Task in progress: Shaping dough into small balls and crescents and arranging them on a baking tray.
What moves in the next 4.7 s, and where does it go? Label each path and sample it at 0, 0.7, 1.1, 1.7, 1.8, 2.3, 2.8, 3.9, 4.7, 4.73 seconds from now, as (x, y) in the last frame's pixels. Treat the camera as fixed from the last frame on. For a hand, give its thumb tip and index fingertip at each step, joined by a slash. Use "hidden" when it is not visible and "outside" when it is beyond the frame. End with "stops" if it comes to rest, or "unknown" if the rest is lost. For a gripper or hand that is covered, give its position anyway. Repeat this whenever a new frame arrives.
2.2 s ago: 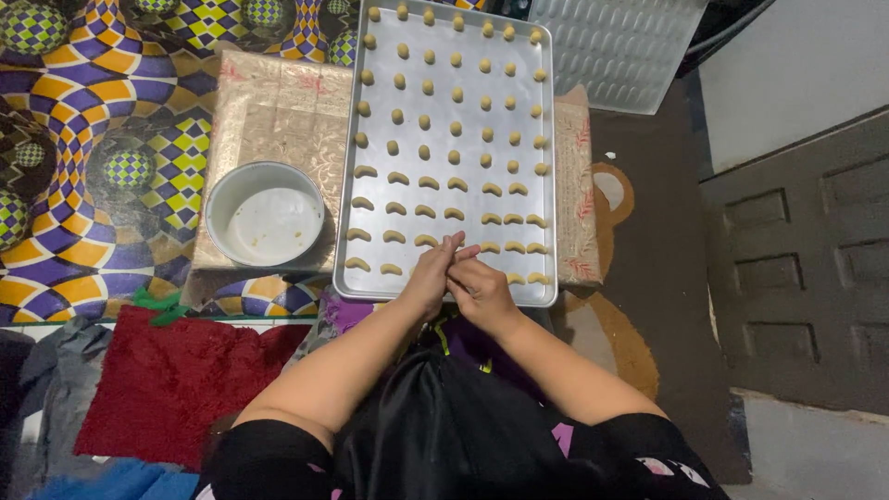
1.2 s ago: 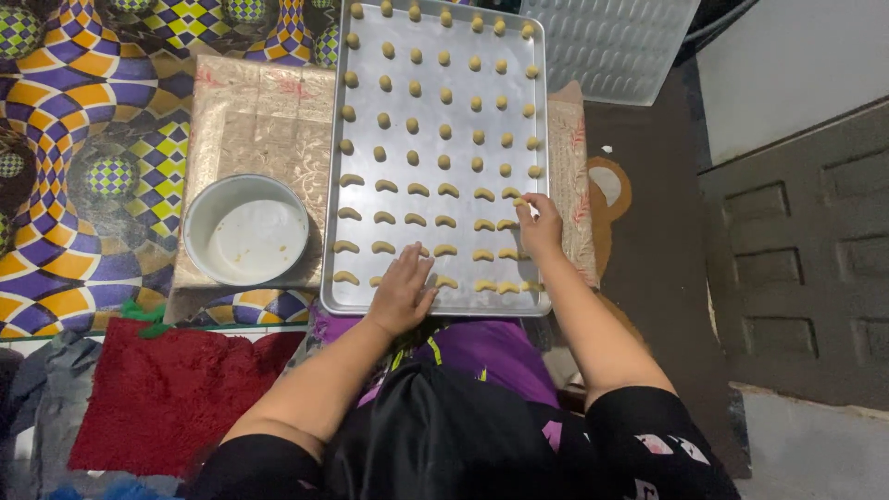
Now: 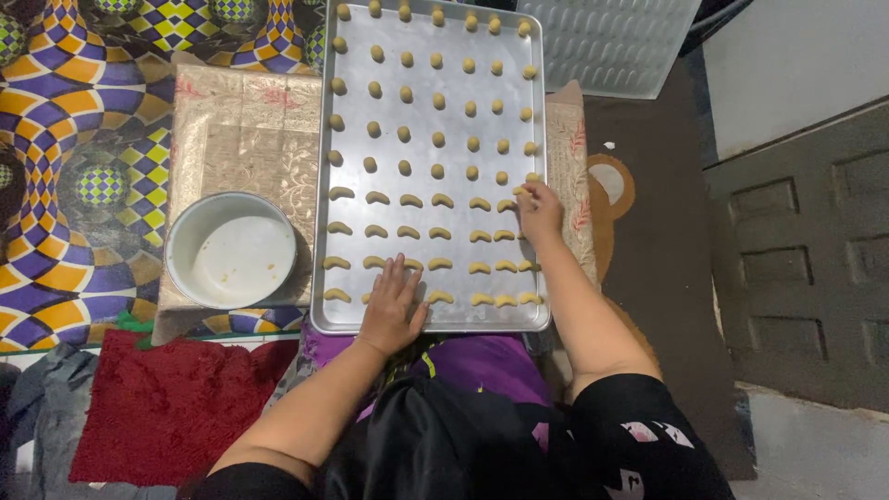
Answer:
small yellow dough piece: (501, 178) (501, 178) (501, 178) (501, 178) (501, 178) (501, 178) (501, 178) (501, 178) (468, 225) (457, 237)
left hand: (426, 302)/(420, 269) (427, 302)/(420, 270) (427, 302)/(420, 270) (427, 302)/(421, 270) (427, 302)/(421, 270) (426, 300)/(420, 269) (426, 301)/(420, 269) (427, 299)/(419, 269) (416, 261)/(405, 241) (411, 250)/(410, 239)
right hand: (519, 195)/(521, 187) (526, 211)/(526, 199) (507, 212)/(507, 198) (523, 210)/(526, 188) (533, 210)/(534, 193) (525, 209)/(526, 196) (522, 209)/(527, 188) (501, 219)/(507, 210) (467, 229)/(471, 216) (456, 243)/(461, 231)

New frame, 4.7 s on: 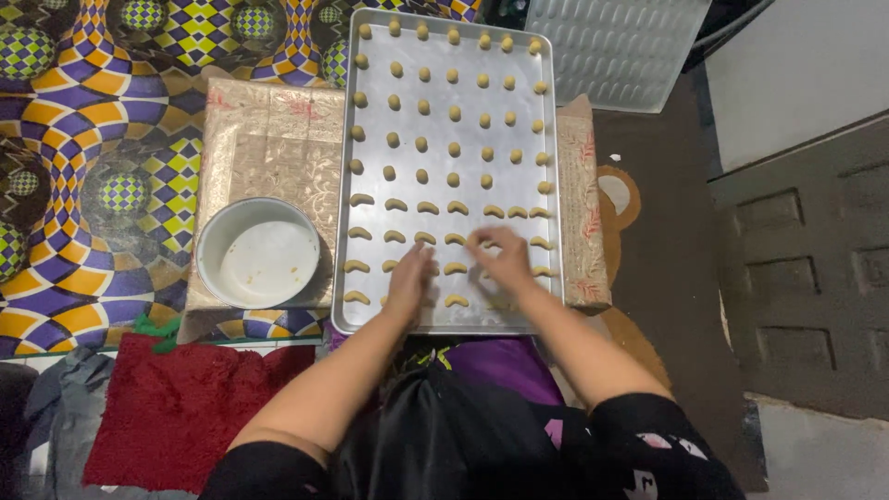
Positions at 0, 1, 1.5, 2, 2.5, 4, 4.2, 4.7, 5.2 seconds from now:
small yellow dough piece: (471, 243) hidden hidden hidden hidden hidden hidden hidden (457, 332)
left hand: (427, 255)/(425, 245) (413, 249)/(464, 258) (426, 256)/(498, 283) (429, 272)/(492, 279) (419, 270)/(478, 274) (425, 265)/(495, 288) (413, 340)/(440, 278) (412, 266)/(467, 266) (406, 265)/(469, 282)
right hand: (470, 248)/(475, 237) (428, 332)/(453, 260) (453, 295)/(483, 237) (443, 307)/(481, 240) (412, 368)/(438, 276) (449, 313)/(476, 248) (426, 353)/(453, 273) (427, 371)/(437, 293) (434, 361)/(454, 277)

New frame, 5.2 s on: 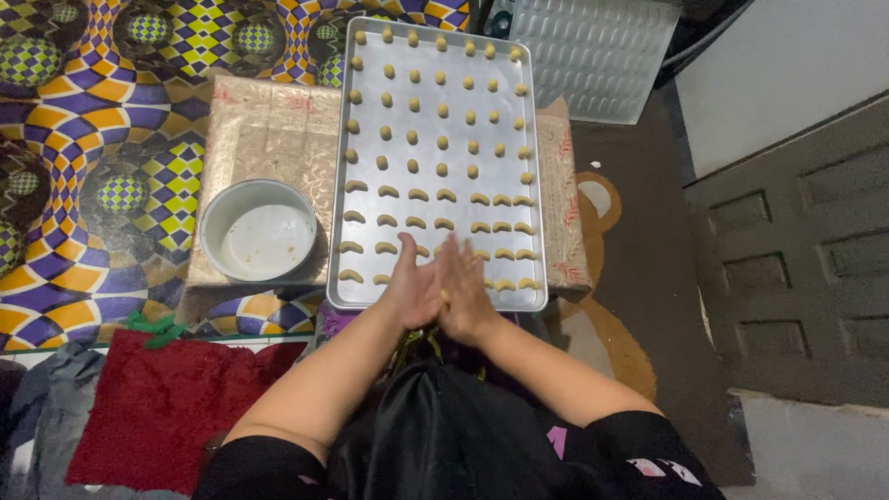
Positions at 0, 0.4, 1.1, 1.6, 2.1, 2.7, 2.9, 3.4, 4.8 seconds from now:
left hand: (394, 231)/(454, 248) (392, 232)/(453, 243) (418, 236)/(456, 239) (404, 295)/(423, 258) (391, 234)/(446, 250) (402, 229)/(474, 248) (426, 258)/(450, 251) (387, 231)/(442, 254) (394, 237)/(457, 251)
right hand: (421, 322)/(440, 245) (417, 326)/(438, 248) (405, 312)/(423, 242) (416, 326)/(424, 251) (410, 347)/(414, 266) (433, 284)/(446, 229) (417, 318)/(423, 250) (412, 326)/(416, 262) (429, 281)/(439, 235)

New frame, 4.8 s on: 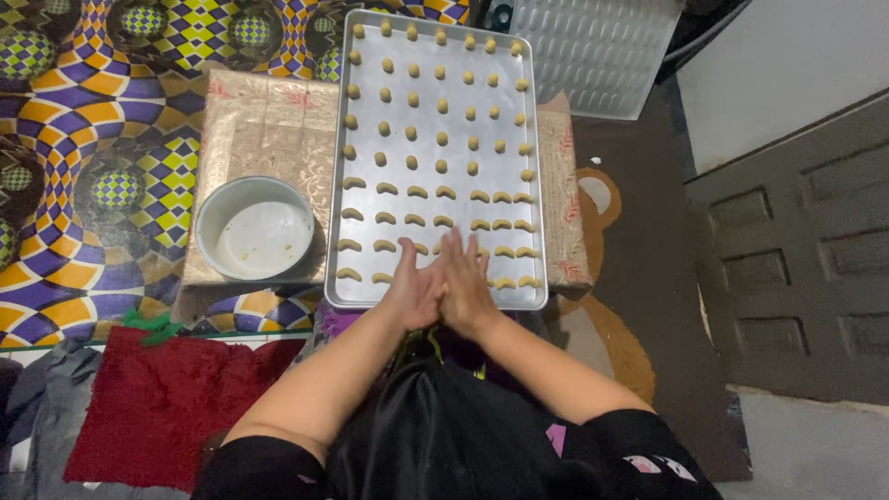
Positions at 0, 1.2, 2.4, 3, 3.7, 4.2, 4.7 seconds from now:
left hand: (395, 239)/(458, 253) (385, 236)/(434, 239) (396, 250)/(442, 241) (396, 237)/(457, 238) (402, 242)/(444, 230) (408, 240)/(455, 226) (408, 237)/(457, 224)
right hand: (429, 284)/(440, 237) (423, 298)/(437, 241) (402, 342)/(414, 256) (427, 295)/(448, 223) (408, 334)/(421, 256) (435, 283)/(466, 226) (454, 272)/(481, 212)

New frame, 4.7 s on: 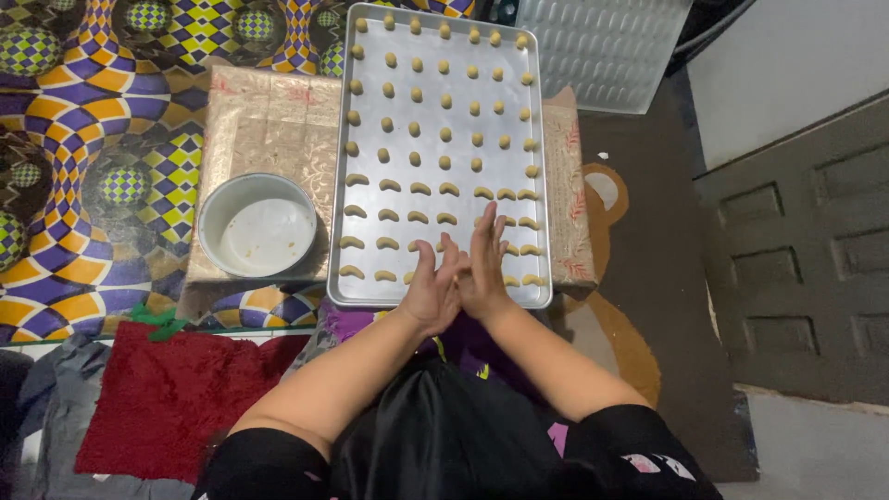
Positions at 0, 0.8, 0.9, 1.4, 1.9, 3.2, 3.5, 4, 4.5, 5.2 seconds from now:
small yellow dough piece: hidden (451, 277) (450, 276) (445, 273) hidden (508, 169) (507, 163) stops
small yellow dough ball: (532, 171) (532, 171) (532, 171) (532, 171) (532, 171) hidden hidden hidden (530, 161) (440, 249)
left hand: (410, 233)/(460, 220) (408, 233)/(459, 232) (409, 229)/(462, 231) (392, 232)/(447, 231) (464, 246)/(458, 231) (451, 288)/(434, 248) (451, 288)/(436, 247) (450, 289)/(438, 249) (450, 287)/(440, 252) (423, 213)/(454, 232)
right hand: (457, 268)/(484, 207) (453, 258)/(481, 210) (439, 271)/(467, 217) (440, 289)/(452, 258) (448, 288)/(445, 288) (507, 180)/(509, 169) (508, 172)/(508, 164) (507, 174)/(510, 158) (530, 176)/(526, 167) (450, 253)/(449, 214)

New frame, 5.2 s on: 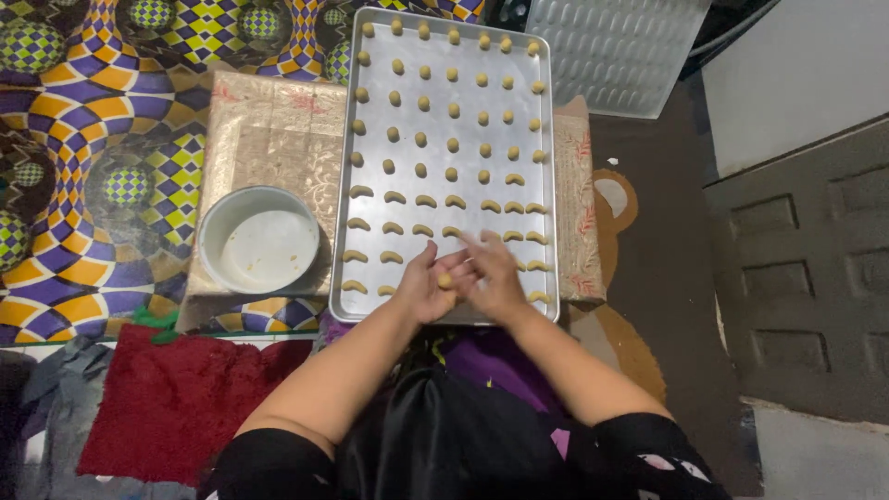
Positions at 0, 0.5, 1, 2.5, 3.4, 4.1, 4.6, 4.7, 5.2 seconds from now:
small yellow dough ball: (444, 281) hidden hidden hidden hidden (451, 316) hidden hidden hidden
left hand: (428, 234)/(459, 255) (429, 238)/(487, 262) (413, 256)/(471, 264) (414, 248)/(466, 246) (419, 245)/(472, 244) (404, 248)/(476, 251) (422, 257)/(475, 257) (424, 267)/(455, 250) (412, 252)/(454, 247)
right hand: (455, 279)/(454, 241) (445, 266)/(481, 213) (420, 281)/(455, 220) (434, 284)/(470, 228) (411, 337)/(435, 258) (429, 314)/(452, 243) (437, 307)/(460, 238) (419, 341)/(435, 263) (415, 365)/(438, 266)

